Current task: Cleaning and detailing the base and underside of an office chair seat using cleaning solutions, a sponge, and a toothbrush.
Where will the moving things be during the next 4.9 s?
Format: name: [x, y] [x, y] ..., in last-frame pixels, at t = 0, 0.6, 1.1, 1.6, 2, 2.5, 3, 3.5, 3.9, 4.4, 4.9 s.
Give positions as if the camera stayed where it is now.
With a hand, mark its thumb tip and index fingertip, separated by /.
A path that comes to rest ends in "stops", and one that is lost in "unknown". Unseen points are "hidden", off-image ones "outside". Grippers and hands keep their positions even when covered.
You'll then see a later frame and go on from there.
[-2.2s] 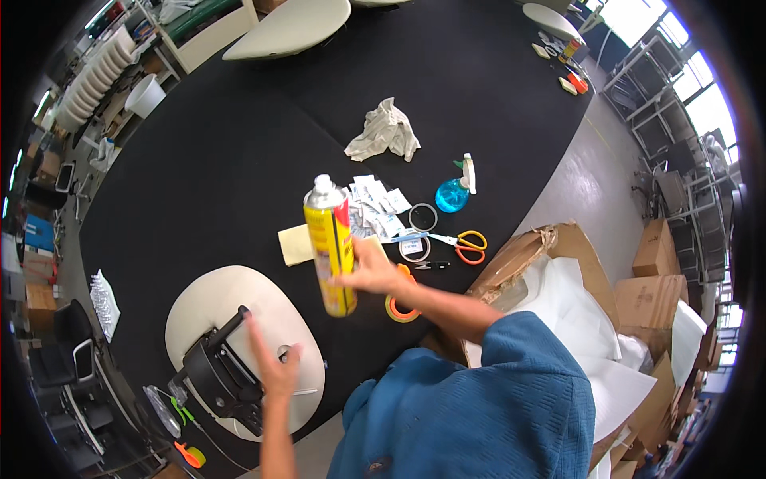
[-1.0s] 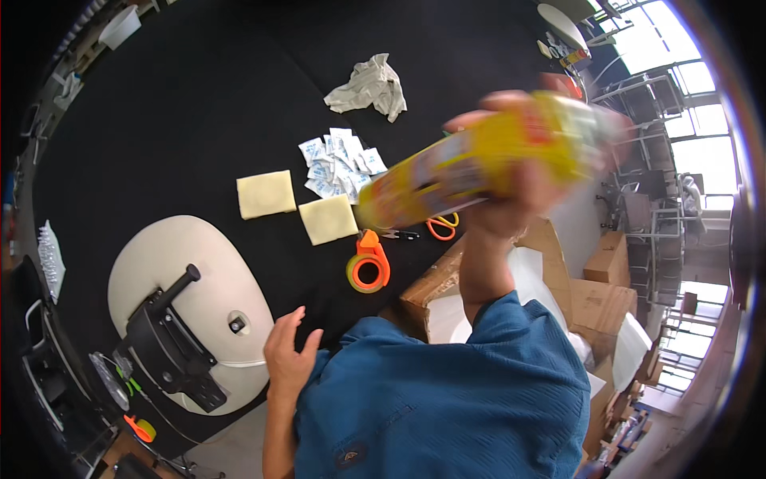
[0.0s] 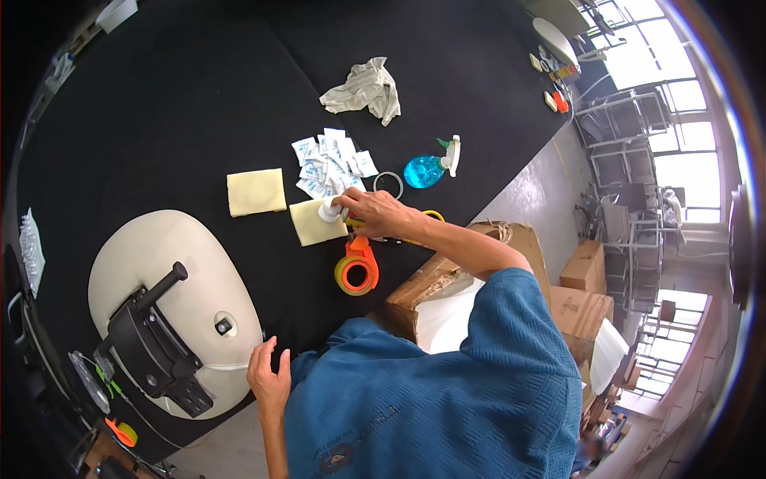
yellow aerosol can: [356, 217] [363, 108] [359, 114] stops
blue spray bottle: [427, 169] [427, 169] [427, 169] [426, 164] [413, 209] [420, 212] [424, 155] stops
yellow sponge with foam: [318, 222] [318, 222] [318, 222] [325, 218] [338, 179] [332, 191] [286, 233] [285, 246] [289, 241] [296, 237] [300, 235]
blue and white toothbrush: [372, 204] [372, 204] [372, 204] [372, 204] [372, 204] [372, 204] [372, 204] [354, 210] [351, 211] [351, 235] [349, 233]
left hand: [286, 354]/[274, 340] [280, 342]/[270, 328] [286, 269]/[272, 262] [304, 241]/[296, 247] [308, 208]/[295, 217] [303, 217]/[290, 226] [266, 260]/[257, 268] [268, 273]/[260, 281] [273, 267]/[265, 276] [279, 265]/[269, 274] [283, 260]/[273, 269]
right hand: [358, 231]/[336, 201] [325, 127]/[314, 89] [410, 210]/[413, 220] [411, 147]/[416, 134] [378, 209]/[377, 195] [381, 205]/[383, 196] [416, 172]/[435, 156] [359, 219]/[357, 208] [361, 229]/[348, 210] [359, 253]/[344, 236] [354, 252]/[343, 232]

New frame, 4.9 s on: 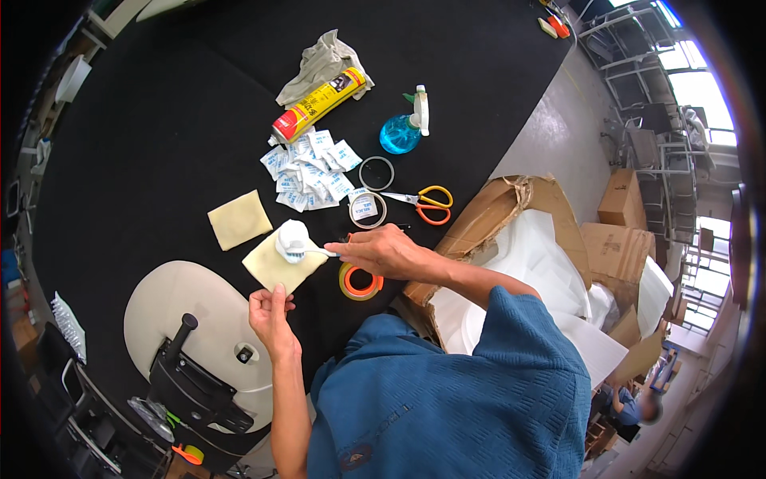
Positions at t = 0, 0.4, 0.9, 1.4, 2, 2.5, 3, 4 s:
yellow sponge with foam: [285, 260] [297, 254] stops
blue and white toothbrush: [328, 251] [342, 246] [321, 252] [158, 373] [121, 374] [122, 374] [120, 373] [125, 376]
left hand: [278, 285]/[273, 295] [289, 274]/[283, 283] [293, 306]/[279, 296] [202, 384]/[176, 379] [206, 384]/[184, 373] [205, 393]/[188, 380] stops
right hand: [346, 262]/[327, 246] [359, 249]/[347, 248] [365, 238]/[353, 236] [201, 320]/[184, 312] [131, 338]/[129, 337] [140, 337]/[138, 339] [137, 337]/[134, 339] [145, 340]/[142, 343]

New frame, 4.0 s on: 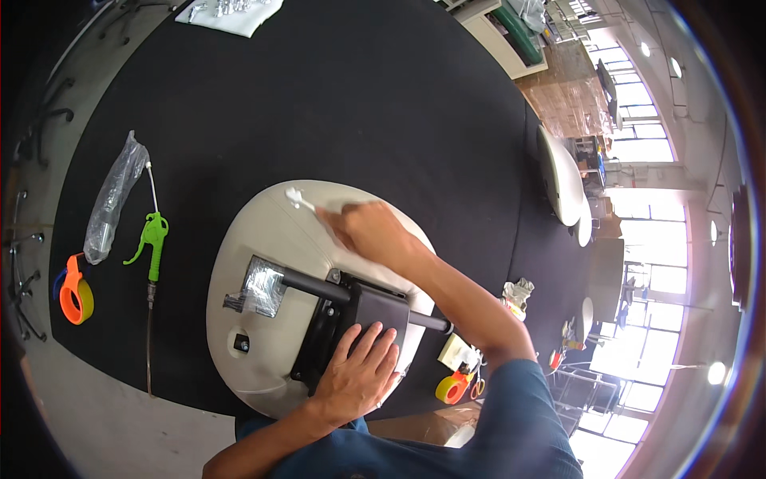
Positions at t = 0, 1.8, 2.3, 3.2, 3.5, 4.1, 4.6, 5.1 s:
blue and white toothbrush: [315, 208] [316, 230] [315, 217] [322, 208] [305, 193] [329, 206] [316, 194] [326, 213]
right hand: [338, 226]/[318, 211] [341, 239]/[321, 230] [342, 219]/[328, 207] [344, 220]/[329, 208] [323, 199]/[311, 189] [349, 214]/[332, 204] [337, 207]/[325, 194] [349, 218]/[333, 204]

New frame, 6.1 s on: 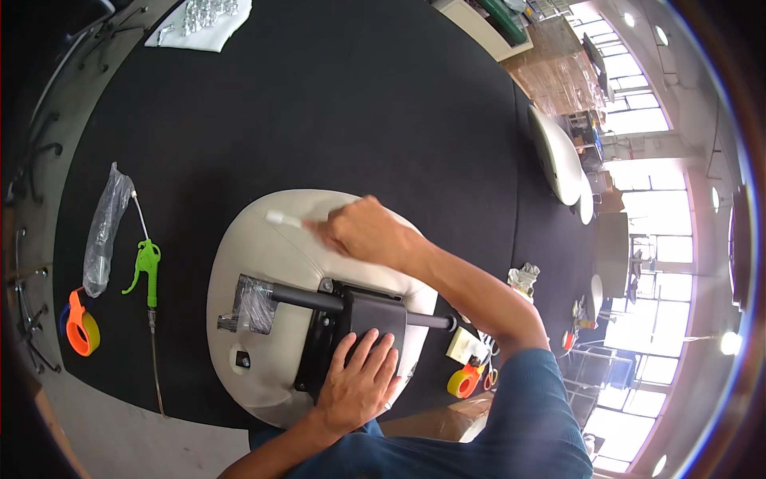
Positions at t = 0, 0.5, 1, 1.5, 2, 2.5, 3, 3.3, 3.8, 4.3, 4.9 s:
blue and white toothbrush: [302, 224] [309, 256] [486, 356] [460, 359] [460, 353] [372, 255] [304, 203] [299, 198] [307, 216] [299, 202] [307, 214]
left hand: [397, 378]/[393, 352] [386, 374]/[386, 350] [360, 359]/[365, 336] unknown
right hand: [325, 227]/[316, 221] [329, 267]/[324, 256] [483, 364]/[487, 354] [457, 367]/[462, 360] [466, 364]/[454, 357] [397, 275]/[383, 255] [323, 215]/[307, 201] [321, 214]/[304, 202] [332, 226]/[312, 214] [322, 212]/[302, 200] [331, 225]/[313, 214]

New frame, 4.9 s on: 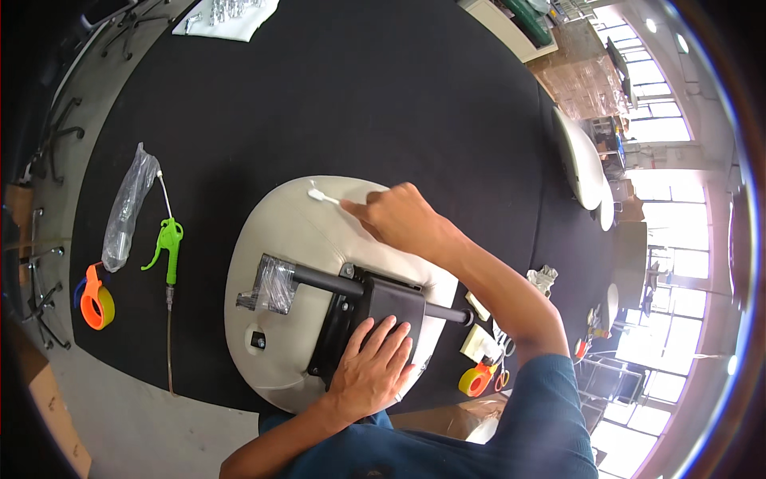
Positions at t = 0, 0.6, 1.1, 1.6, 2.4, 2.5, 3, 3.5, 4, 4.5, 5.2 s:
blue and white toothbrush: [339, 202] [336, 194] [326, 191] [340, 206] [329, 192] [329, 207] [334, 194] [336, 201] [350, 175] [333, 206] [329, 191]
right hand: [362, 214]/[345, 202] [357, 209]/[340, 194] [347, 204]/[333, 191] [360, 217]/[346, 205] [347, 203]/[334, 190] [352, 221]/[337, 206] [353, 206]/[340, 192] [354, 212]/[339, 201] [366, 185]/[355, 178] [355, 216]/[342, 202] [347, 204]/[334, 190]

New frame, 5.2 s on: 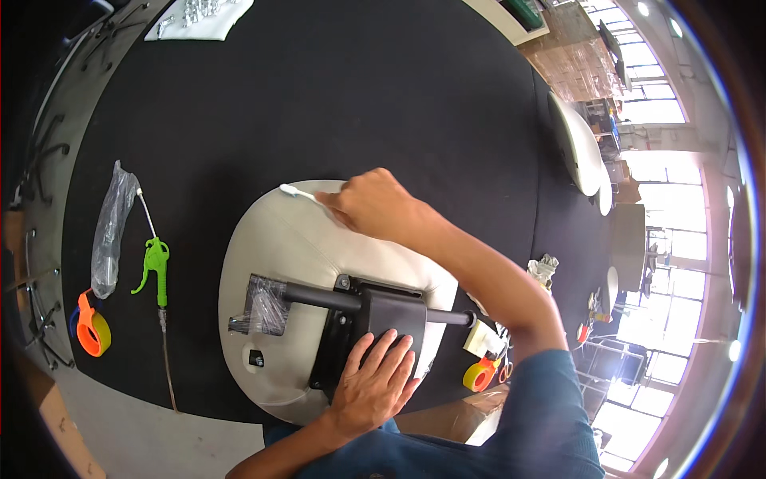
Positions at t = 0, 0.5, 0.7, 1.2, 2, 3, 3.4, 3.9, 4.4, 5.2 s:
plain yellow sponge: [476, 303] [476, 303] [476, 303] [476, 303] [476, 303] [476, 303] [485, 292] [485, 257] [278, 183] [385, 238]
blue and white toothbrush: [312, 198] [331, 213] [311, 195] [322, 198] [307, 203] [512, 349] [507, 355] [507, 355] [507, 355] hidden
left hand: [416, 382]/[408, 358] [417, 381]/[407, 358] [420, 382]/[410, 358] [418, 382]/[410, 357] [417, 381]/[406, 357] [366, 342]/[374, 318] [365, 343]/[371, 319] [386, 351]/[391, 327] [410, 370]/[412, 343] [417, 384]/[416, 360]
right hand: [333, 210]/[318, 196] [356, 223]/[339, 208] [337, 207]/[323, 194] [346, 209]/[330, 195] [332, 215]/[321, 200] [509, 362]/[514, 354] [474, 311]/[491, 292] [484, 264]/[485, 249] [285, 195]/[273, 179] [398, 266]/[376, 241]

